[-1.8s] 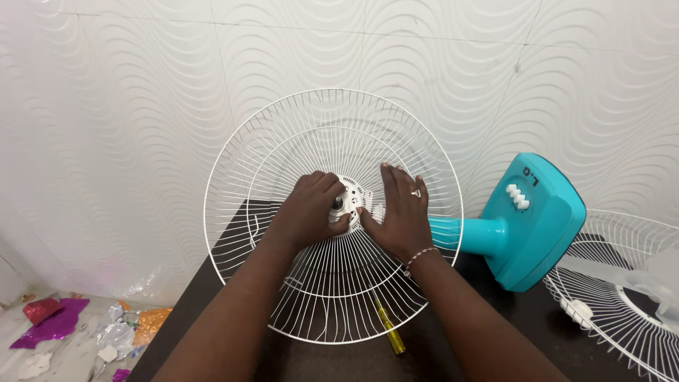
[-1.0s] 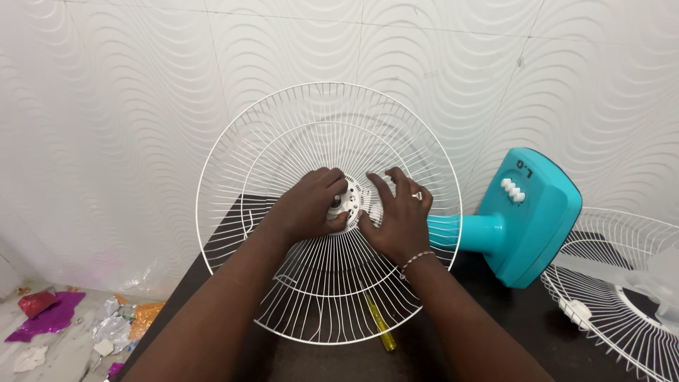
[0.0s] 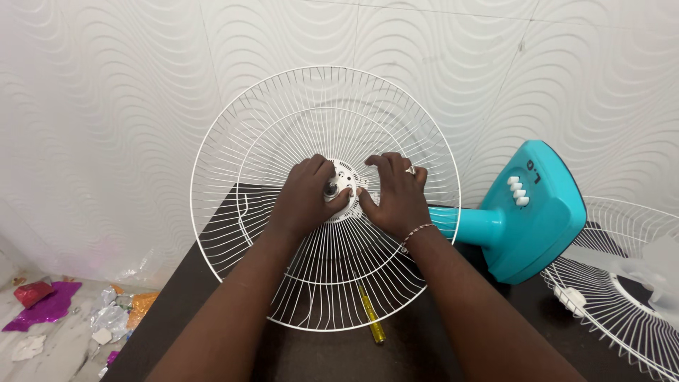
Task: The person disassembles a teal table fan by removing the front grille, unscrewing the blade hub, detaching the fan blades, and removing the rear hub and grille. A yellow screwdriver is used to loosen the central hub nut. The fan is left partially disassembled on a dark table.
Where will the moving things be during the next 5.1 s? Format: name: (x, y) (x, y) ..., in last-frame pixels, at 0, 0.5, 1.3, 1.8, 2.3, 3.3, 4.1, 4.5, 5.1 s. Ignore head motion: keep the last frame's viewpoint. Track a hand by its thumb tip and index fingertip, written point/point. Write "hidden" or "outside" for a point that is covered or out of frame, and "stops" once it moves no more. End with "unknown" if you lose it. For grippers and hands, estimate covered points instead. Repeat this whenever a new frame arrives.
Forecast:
left hand: (349, 194)/(334, 178) (345, 177)/(328, 175) (339, 205)/(327, 164) (344, 198)/(317, 187) (343, 198)/(315, 202) (326, 207)/(331, 170) (350, 201)/(317, 196) (332, 206)/(327, 167) (328, 205)/(339, 168)

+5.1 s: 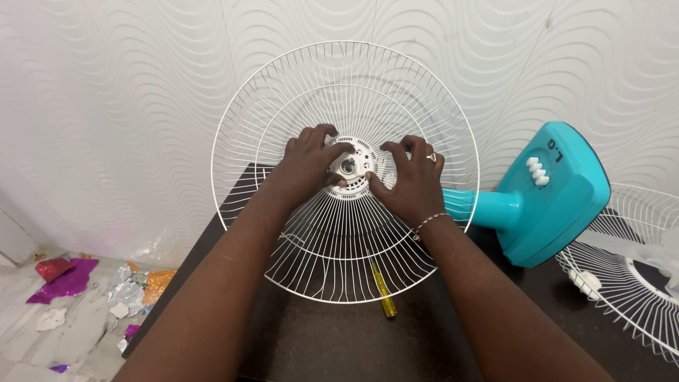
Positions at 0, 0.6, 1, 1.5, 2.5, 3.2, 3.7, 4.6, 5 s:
left hand: (341, 187)/(353, 151) (363, 189)/(327, 149) (351, 185)/(329, 168) (356, 187)/(337, 153) (362, 187)/(330, 162) (357, 186)/(346, 151) (366, 169)/(331, 154) (351, 188)/(329, 184) (345, 189)/(344, 150)

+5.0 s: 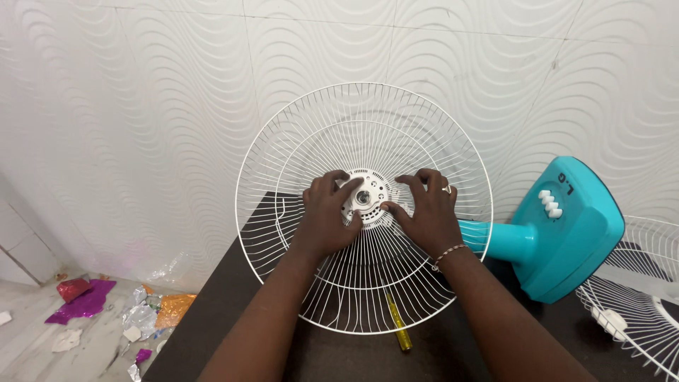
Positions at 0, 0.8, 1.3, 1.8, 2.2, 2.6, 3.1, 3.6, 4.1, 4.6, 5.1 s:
left hand: (360, 218)/(360, 180) (373, 213)/(345, 205) (362, 218)/(359, 178) (373, 219)/(350, 190) (364, 211)/(346, 198) (353, 197)/(346, 208) (357, 202)/(356, 180) (356, 201)/(360, 177) (358, 198)/(353, 185) (353, 194)/(344, 196) (355, 196)/(350, 203)
right hand: (383, 208)/(400, 179) (384, 208)/(401, 180) (375, 211)/(400, 179) (384, 197)/(404, 176) (376, 216)/(390, 185) (380, 206)/(384, 190) (377, 205)/(383, 187) (361, 212)/(386, 184) (367, 211)/(381, 186) (377, 207)/(386, 201) (379, 207)/(381, 197)

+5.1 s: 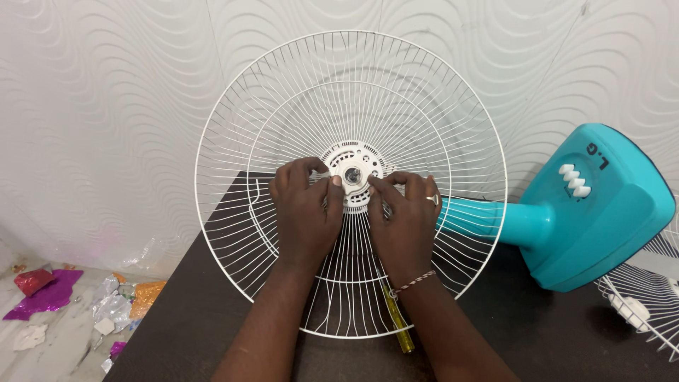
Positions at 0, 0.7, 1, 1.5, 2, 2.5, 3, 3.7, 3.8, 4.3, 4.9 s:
left hand: (339, 182)/(333, 190) (347, 179)/(333, 175) (341, 181)/(333, 186) (338, 179)/(332, 185) (346, 179)/(339, 163) (327, 170)/(335, 186) (336, 176)/(343, 198) (326, 171)/(335, 189) (329, 171)/(335, 186) (332, 170)/(328, 169) (342, 175)/(332, 169)
right hand: (369, 193)/(371, 181) (355, 199)/(378, 177) (367, 194)/(378, 180) (368, 192)/(371, 181) (354, 196)/(374, 171) (369, 191)/(383, 184) (351, 203)/(370, 172) (375, 192)/(379, 182) (370, 195)/(378, 186) (349, 203)/(372, 168) (371, 186)/(378, 181)

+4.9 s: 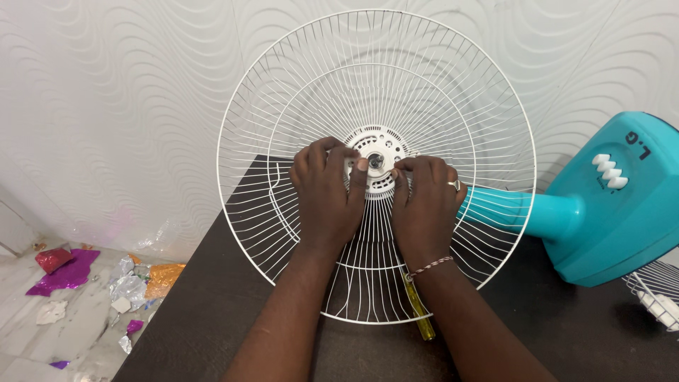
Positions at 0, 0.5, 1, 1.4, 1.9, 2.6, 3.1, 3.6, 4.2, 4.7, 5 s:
left hand: (365, 161)/(353, 155) (370, 163)/(356, 147) (369, 163)/(358, 175) (374, 166)/(360, 140) (371, 162)/(353, 169) (369, 160)/(354, 145) (370, 163)/(356, 149) (354, 154)/(353, 171) (350, 154)/(358, 179) (357, 154)/(351, 161) (350, 153)/(353, 169)
right hand: (393, 173)/(401, 168) (389, 180)/(393, 165) (393, 172)/(406, 163) (370, 189)/(392, 168) (379, 184)/(398, 157) (385, 182)/(404, 143) (369, 189)/(394, 142) (397, 171)/(409, 146) (388, 180)/(398, 150) (392, 173)/(402, 148) (385, 179)/(398, 156)

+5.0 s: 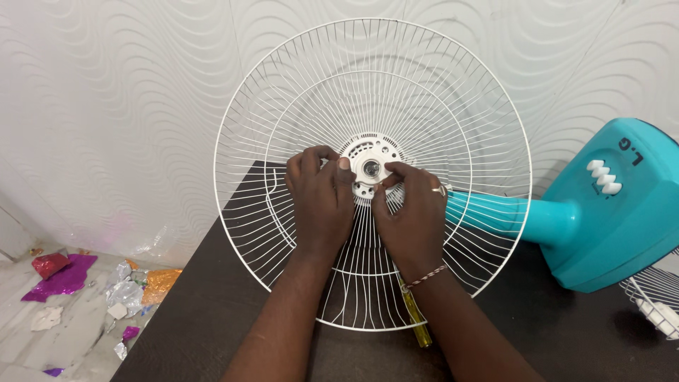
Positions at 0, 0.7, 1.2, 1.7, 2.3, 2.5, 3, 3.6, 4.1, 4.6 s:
white plastic grille lock nut: (370, 169) (368, 169) (368, 170) (366, 171) (364, 170) (363, 171) (365, 172) (366, 173) (369, 174) (393, 165)
left hand: (346, 162)/(348, 177) (348, 164)/(347, 172) (345, 165)/(349, 183) (356, 173)/(364, 195) (349, 165)/(353, 173) (353, 166)/(351, 173) (358, 169)/(357, 167) (354, 175)/(354, 161) (358, 177)/(357, 167) (359, 180)/(360, 170)
right hand: (380, 187)/(393, 165) (368, 193)/(398, 147) (387, 181)/(396, 160) (374, 191)/(386, 155) (354, 202)/(363, 162) (354, 203)/(366, 159) (358, 200)/(368, 160) (359, 203)/(363, 172) (359, 208)/(365, 175) (381, 193)/(396, 162)

